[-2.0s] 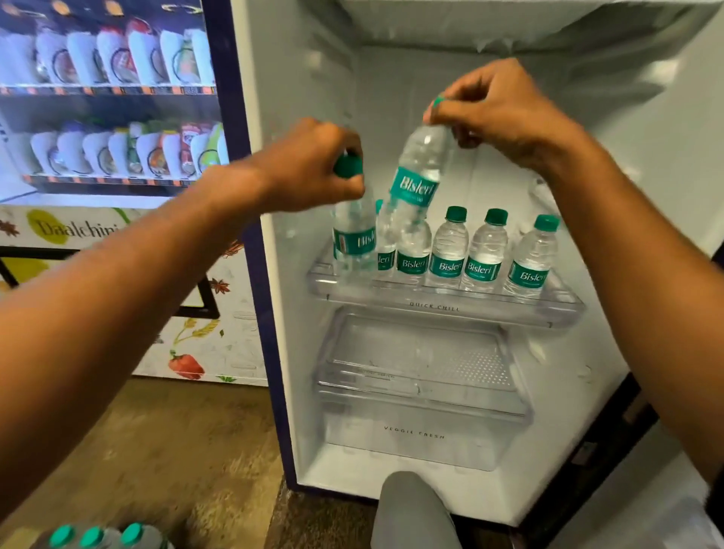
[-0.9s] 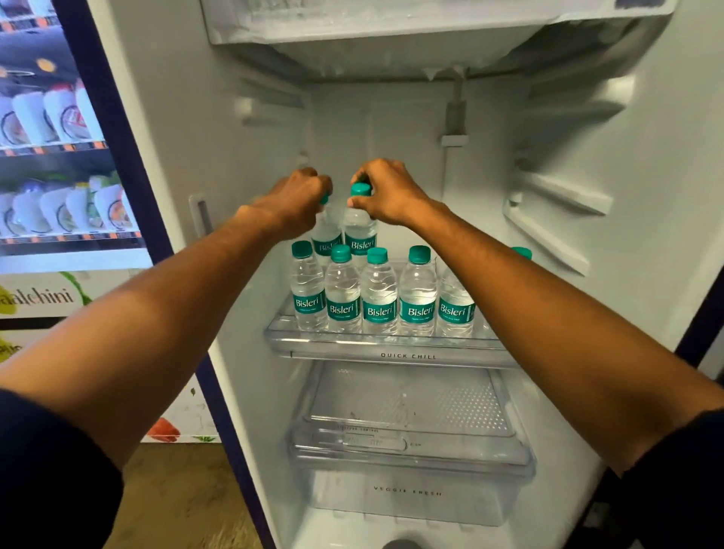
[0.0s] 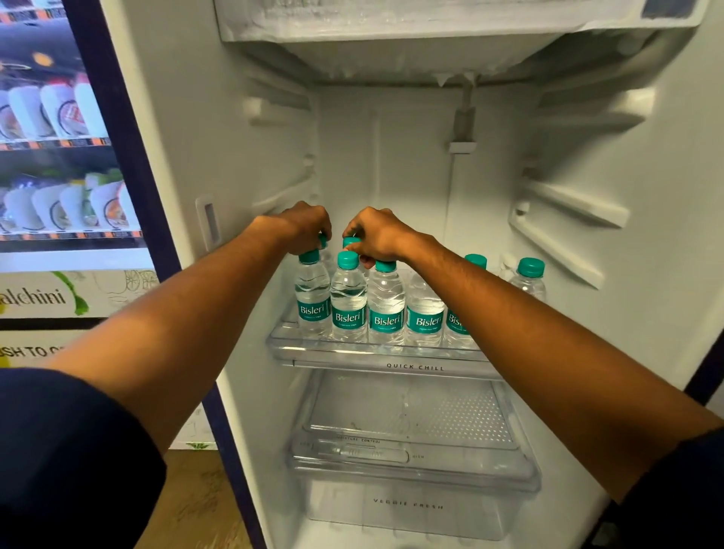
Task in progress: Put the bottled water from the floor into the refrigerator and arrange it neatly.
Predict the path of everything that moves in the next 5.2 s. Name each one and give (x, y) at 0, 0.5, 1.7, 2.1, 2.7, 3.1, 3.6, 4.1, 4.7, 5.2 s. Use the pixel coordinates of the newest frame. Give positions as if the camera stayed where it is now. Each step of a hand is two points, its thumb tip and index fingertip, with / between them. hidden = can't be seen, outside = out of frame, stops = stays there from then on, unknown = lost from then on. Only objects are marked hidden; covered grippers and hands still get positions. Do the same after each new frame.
Bisleri water bottle with teal cap: hidden hidden outside outside outside outside outside outside outside (226, 522)
Bisleri water bottle with teal cap: hidden hidden outside outside outside outside outside outside (272, 525) (318, 442)
left hand: (318, 240)/(328, 231) (331, 232)/(322, 194) outside/(247, 522) outside outside outside outside outside outside (242, 466)/(257, 445)
right hand: (345, 249)/(346, 234) (337, 232)/(350, 195) outside/(266, 501) outside outside outside outside outside (268, 513)/(251, 499) (320, 408)/(294, 392)

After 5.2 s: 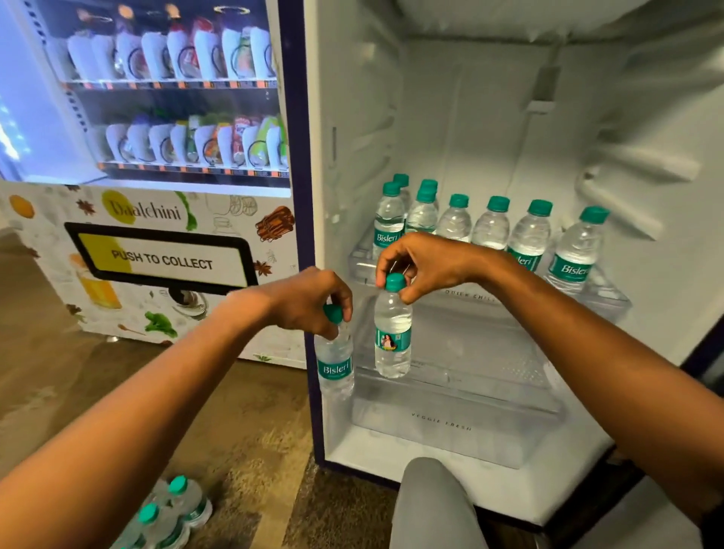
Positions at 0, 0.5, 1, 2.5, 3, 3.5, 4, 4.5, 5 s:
Bisleri water bottle with teal cap: (334, 355) (401, 246) (476, 132) (467, 207) (468, 202) (468, 202) (468, 202) (467, 207) (466, 209)
Bisleri water bottle with teal cap: (393, 328) (464, 204) (527, 130) (518, 147) (504, 128) (498, 126) (496, 135) (507, 158) (491, 198)
left hand: (338, 332)/(349, 320) (403, 210)/(417, 203) (470, 84)/(488, 80) (466, 192)/(476, 180) (513, 151)/(493, 116) (491, 155)/(484, 119) (477, 148)/(467, 112) (476, 178)/(468, 184) (476, 186)/(466, 192)
right hand: (399, 300)/(380, 286) (489, 165)/(469, 144) (552, 86)/(536, 64) (523, 113)/(517, 94) (497, 75)/(513, 65) (488, 75)/(498, 63) (497, 90)/(505, 74) (498, 119)/(509, 102) (481, 184)/(494, 178)

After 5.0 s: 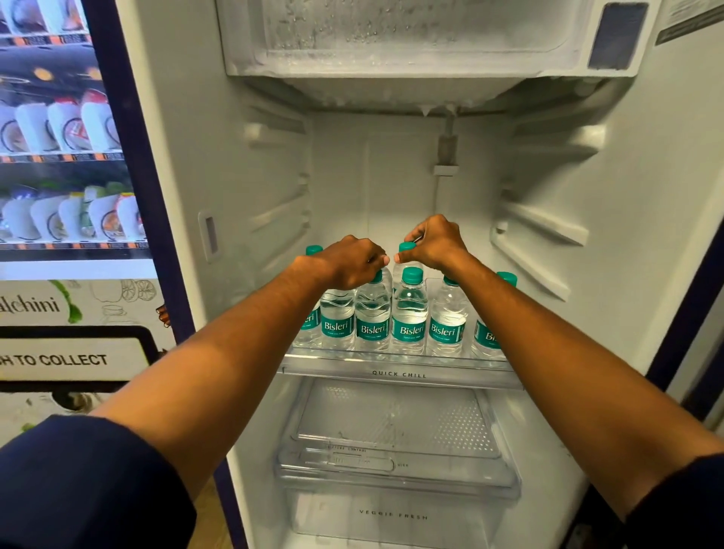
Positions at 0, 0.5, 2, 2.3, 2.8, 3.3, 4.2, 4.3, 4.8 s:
left hand: (387, 259)/(381, 263) (381, 257)/(367, 238) outside/(252, 539) outside outside outside outside outside outside
right hand: (395, 253)/(408, 245) (394, 252)/(416, 246) outside/(279, 498) outside outside outside outside outside outside

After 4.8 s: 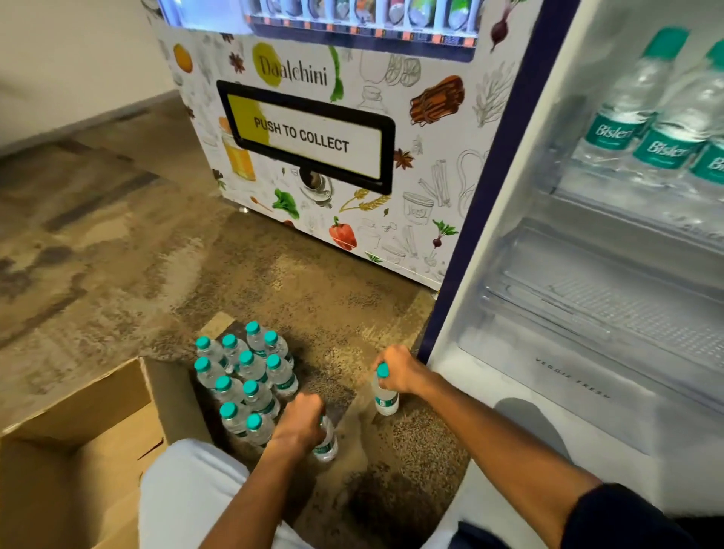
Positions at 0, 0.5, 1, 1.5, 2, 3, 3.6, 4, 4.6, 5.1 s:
Bisleri water bottle with teal cap: (324, 437) (376, 370) (472, 332) (656, 237) outside outside outside outside outside outside
Bisleri water bottle with teal cap: (386, 391) (419, 353) (519, 312) outside outside outside outside outside stops
left hand: (323, 425)/(323, 409) (370, 356)/(380, 342) (465, 312)/(482, 301) (691, 190)/(696, 167) outside outside outside outside outside outside
right hand: (379, 385)/(374, 372) (414, 343)/(410, 321) (519, 285)/(529, 278) outside outside outside outside outside outside outside

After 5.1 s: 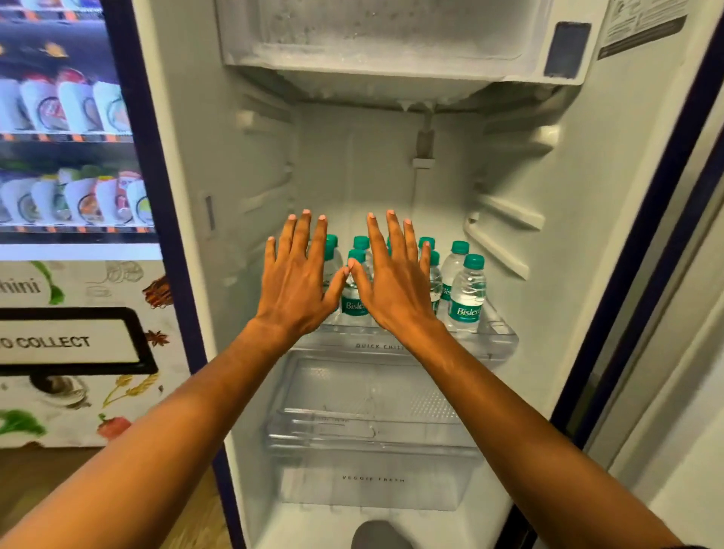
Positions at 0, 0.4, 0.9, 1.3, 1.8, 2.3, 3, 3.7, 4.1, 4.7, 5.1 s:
Bisleri water bottle with teal cap: hidden hidden hidden outside outside outside outside outside outside (214, 531) (254, 407)
Bisleri water bottle with teal cap: hidden hidden outside outside outside outside outside outside outside (265, 492) (306, 391)
left hand: (347, 265)/(318, 217) (311, 373)/(288, 326) (265, 509)/(248, 460) outside outside outside outside outside outside (216, 493)/(231, 461) (260, 368)/(271, 336)
right hand: (349, 259)/(373, 214) (315, 365)/(335, 317) (255, 494)/(277, 438) outside/(197, 543) outside outside outside outside outside (244, 476)/(249, 457) (291, 355)/(294, 344)

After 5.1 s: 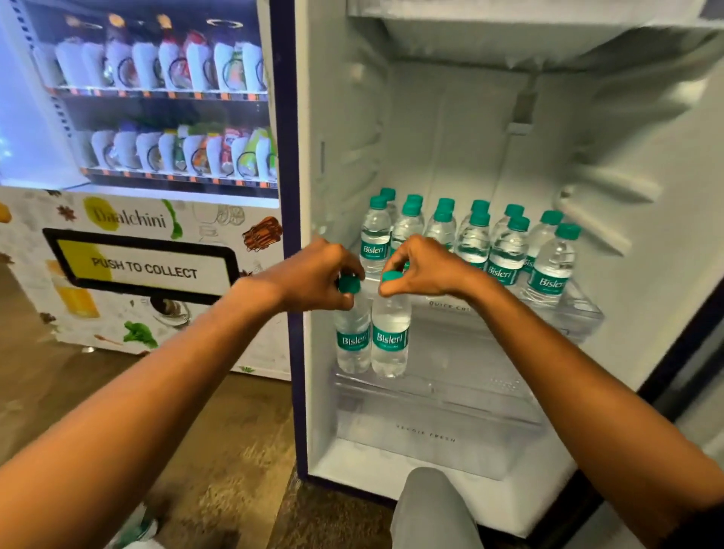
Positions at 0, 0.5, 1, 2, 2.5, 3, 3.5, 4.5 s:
Bisleri water bottle with teal cap: (352, 327) (414, 170) (420, 130) (404, 187) (400, 197) stops
Bisleri water bottle with teal cap: (390, 327) (467, 156) (458, 128) (427, 201) stops
left hand: (354, 299)/(364, 275) (415, 130)/(423, 104) (415, 100)/(422, 74) (394, 180)/(404, 171) (394, 186)/(404, 182) (409, 177)/(406, 162) (412, 185)/(396, 147) (388, 367)/(372, 319)
right hand: (380, 293)/(383, 285) (465, 104)/(470, 111) (456, 94)/(464, 87) (416, 193)/(424, 191) (415, 195)/(424, 189) (410, 180)/(426, 165) (421, 170)/(446, 132) (382, 351)/(400, 307)

